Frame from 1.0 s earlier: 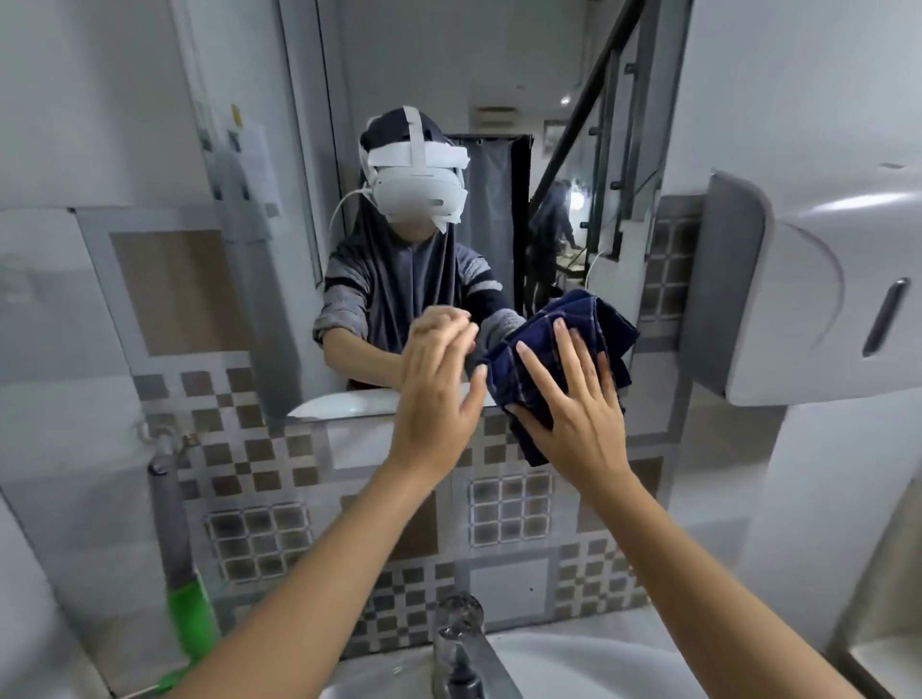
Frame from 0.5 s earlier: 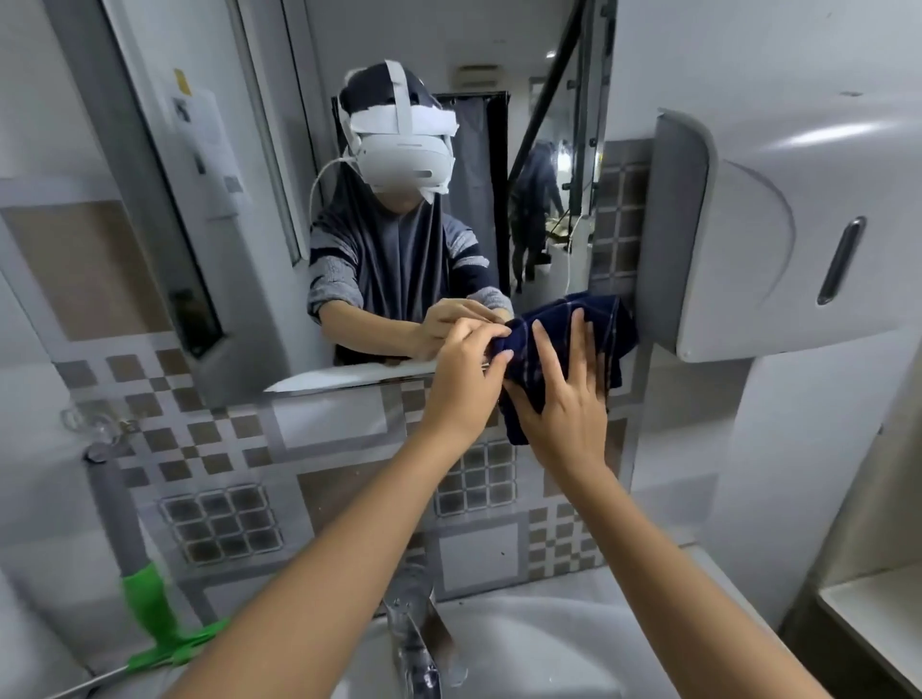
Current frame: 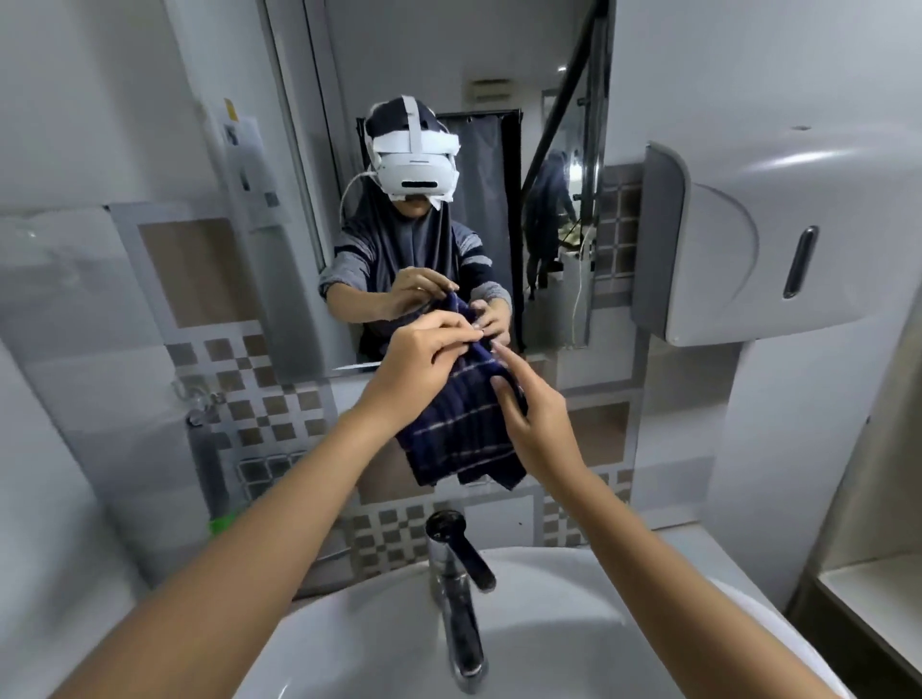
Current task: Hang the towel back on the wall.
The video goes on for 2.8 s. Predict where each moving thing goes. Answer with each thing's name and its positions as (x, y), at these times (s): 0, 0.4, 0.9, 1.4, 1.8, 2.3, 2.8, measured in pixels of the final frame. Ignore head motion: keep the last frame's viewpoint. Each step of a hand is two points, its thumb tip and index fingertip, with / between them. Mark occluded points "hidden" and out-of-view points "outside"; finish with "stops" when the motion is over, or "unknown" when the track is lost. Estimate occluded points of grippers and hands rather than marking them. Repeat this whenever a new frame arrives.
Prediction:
dark blue plaid towel: (461, 411) (349, 465) (208, 534) (107, 535) (47, 342) (52, 302) (42, 307)
left hand: (457, 343)/(473, 328) (318, 411)/(319, 392) (196, 440)/(213, 405) (66, 466)/(74, 435) outside outside outside/(7, 244)
right hand: (493, 377)/(492, 341) (377, 404)/(363, 391) (252, 459)/(225, 432) (154, 437)/(148, 432) (64, 250)/(55, 250) (61, 212)/(60, 228) (16, 250)/(44, 228)

